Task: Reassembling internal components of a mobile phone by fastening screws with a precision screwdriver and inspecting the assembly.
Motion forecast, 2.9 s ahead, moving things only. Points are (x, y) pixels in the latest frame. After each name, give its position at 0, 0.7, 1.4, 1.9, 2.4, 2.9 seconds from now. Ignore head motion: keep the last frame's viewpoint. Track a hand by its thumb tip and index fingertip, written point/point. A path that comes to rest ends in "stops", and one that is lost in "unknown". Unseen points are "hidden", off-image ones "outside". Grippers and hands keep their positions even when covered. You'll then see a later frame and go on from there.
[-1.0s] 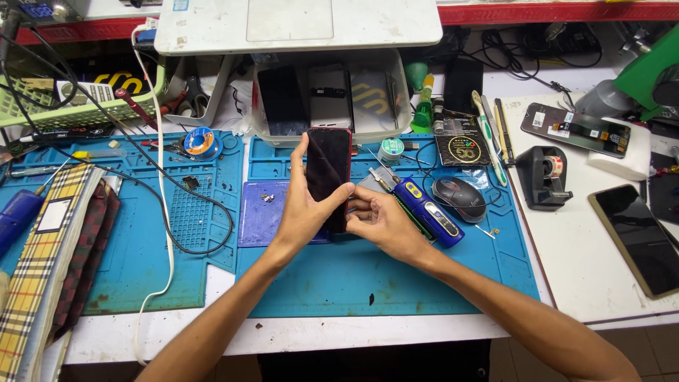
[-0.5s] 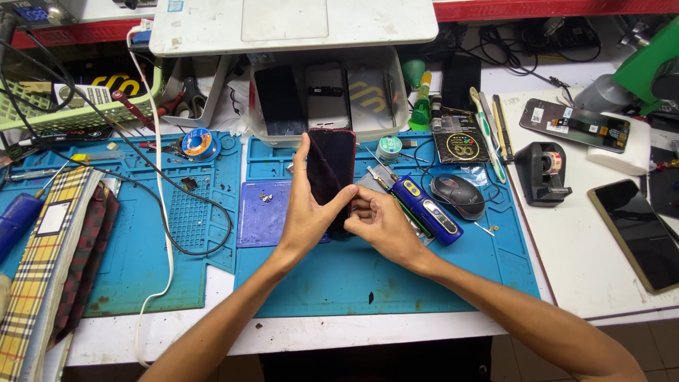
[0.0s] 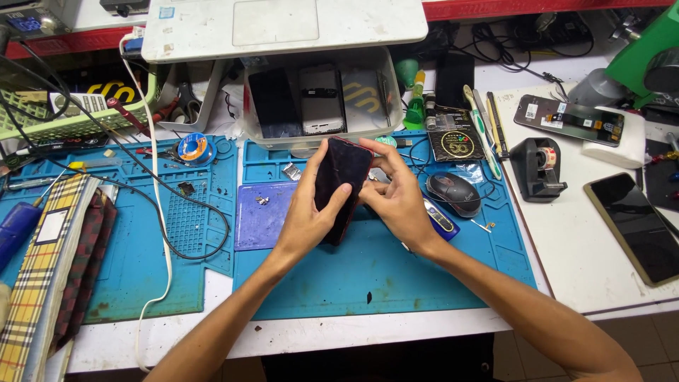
black smartphone with red edge: (342, 187) (336, 179) (330, 158) (313, 167) (317, 185) (335, 216)
left hand: (349, 186)/(326, 138) (346, 208)/(333, 135) (325, 164)/(272, 110) (286, 155)/(272, 131) (296, 162)/(295, 134) (333, 186)/(334, 164)
right hand: (363, 186)/(361, 138) (366, 175)/(357, 159) (377, 166)/(368, 135) (358, 187)/(346, 167) (349, 216)/(337, 191) (404, 146)/(400, 118)

